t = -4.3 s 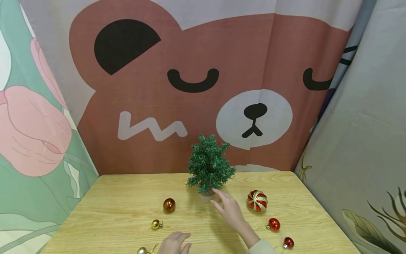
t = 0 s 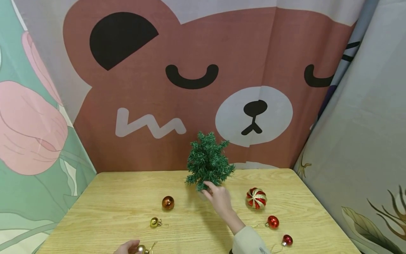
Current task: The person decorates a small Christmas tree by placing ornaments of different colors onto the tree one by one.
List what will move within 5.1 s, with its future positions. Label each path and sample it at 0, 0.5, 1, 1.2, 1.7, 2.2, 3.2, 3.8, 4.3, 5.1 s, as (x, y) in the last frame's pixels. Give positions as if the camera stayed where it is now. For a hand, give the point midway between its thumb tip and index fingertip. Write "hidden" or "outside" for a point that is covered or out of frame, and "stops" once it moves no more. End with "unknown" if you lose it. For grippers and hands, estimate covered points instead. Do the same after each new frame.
pale matte gold ball ornament: (141, 250) (144, 245) (147, 242) (150, 237) (159, 229) (169, 222) (183, 207) (189, 201) (192, 198) (194, 194)
right hand: (204, 188) (204, 188) (204, 189) (204, 189) (205, 188) (205, 188) (204, 187) (205, 188) (207, 189) (205, 196)

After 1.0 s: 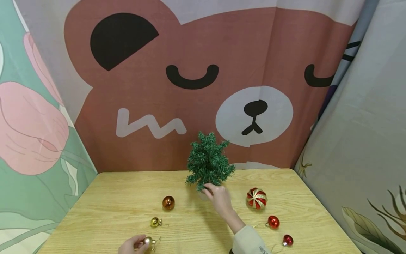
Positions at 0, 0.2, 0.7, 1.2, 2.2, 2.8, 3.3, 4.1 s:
pale matte gold ball ornament: (148, 241) (150, 237) (160, 228) (170, 221) (183, 207) (190, 201) (192, 198) (194, 194)
left hand: (150, 242) (152, 238) (161, 230) (170, 222) (185, 208) (191, 201) (194, 197) (196, 194)

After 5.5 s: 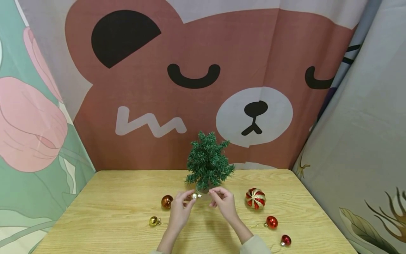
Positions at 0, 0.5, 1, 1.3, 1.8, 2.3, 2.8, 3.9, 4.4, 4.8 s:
pale matte gold ball ornament: (195, 196) (197, 199) (203, 203) (205, 205) (207, 207) (208, 208) (209, 207) (204, 206) (203, 205) (204, 202)
left hand: (197, 196) (199, 199) (203, 202) (206, 203) (204, 204) (207, 201) (209, 200) (206, 196) (205, 196) (204, 193)

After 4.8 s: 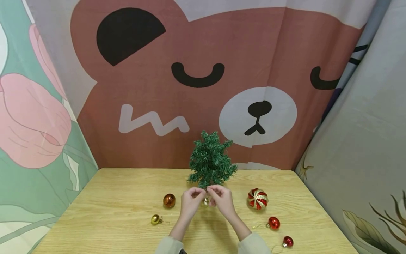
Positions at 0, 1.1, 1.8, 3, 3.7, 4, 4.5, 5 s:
pale matte gold ball ornament: (206, 202) (205, 195) (204, 193) (205, 197) stops
left hand: (207, 193) (205, 186) (204, 182) (205, 188) (205, 189) (204, 187) (203, 190) (202, 192)

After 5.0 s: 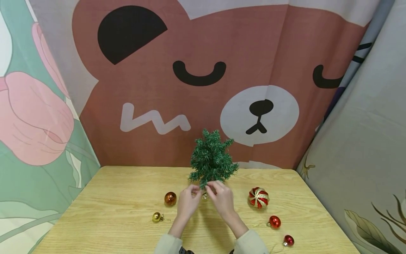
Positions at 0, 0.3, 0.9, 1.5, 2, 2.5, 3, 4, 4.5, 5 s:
left hand: (203, 191) (203, 193) (201, 198) (199, 204) (195, 207) (192, 207) (187, 206) (165, 203) (153, 205) (151, 211)
right hand: (208, 186) (207, 185) (204, 183) (201, 181) (197, 177) stops

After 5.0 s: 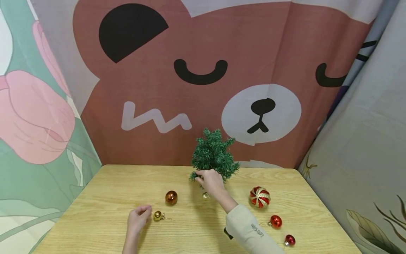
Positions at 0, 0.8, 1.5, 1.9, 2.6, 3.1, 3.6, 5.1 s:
shiny gold ball ornament: (158, 216) (157, 215) (158, 215) (158, 215) (160, 214) (161, 211) (164, 207) (180, 190)
left hand: (152, 210) (157, 214) (158, 214) (159, 214) (160, 215) (162, 211) (164, 208) (180, 191)

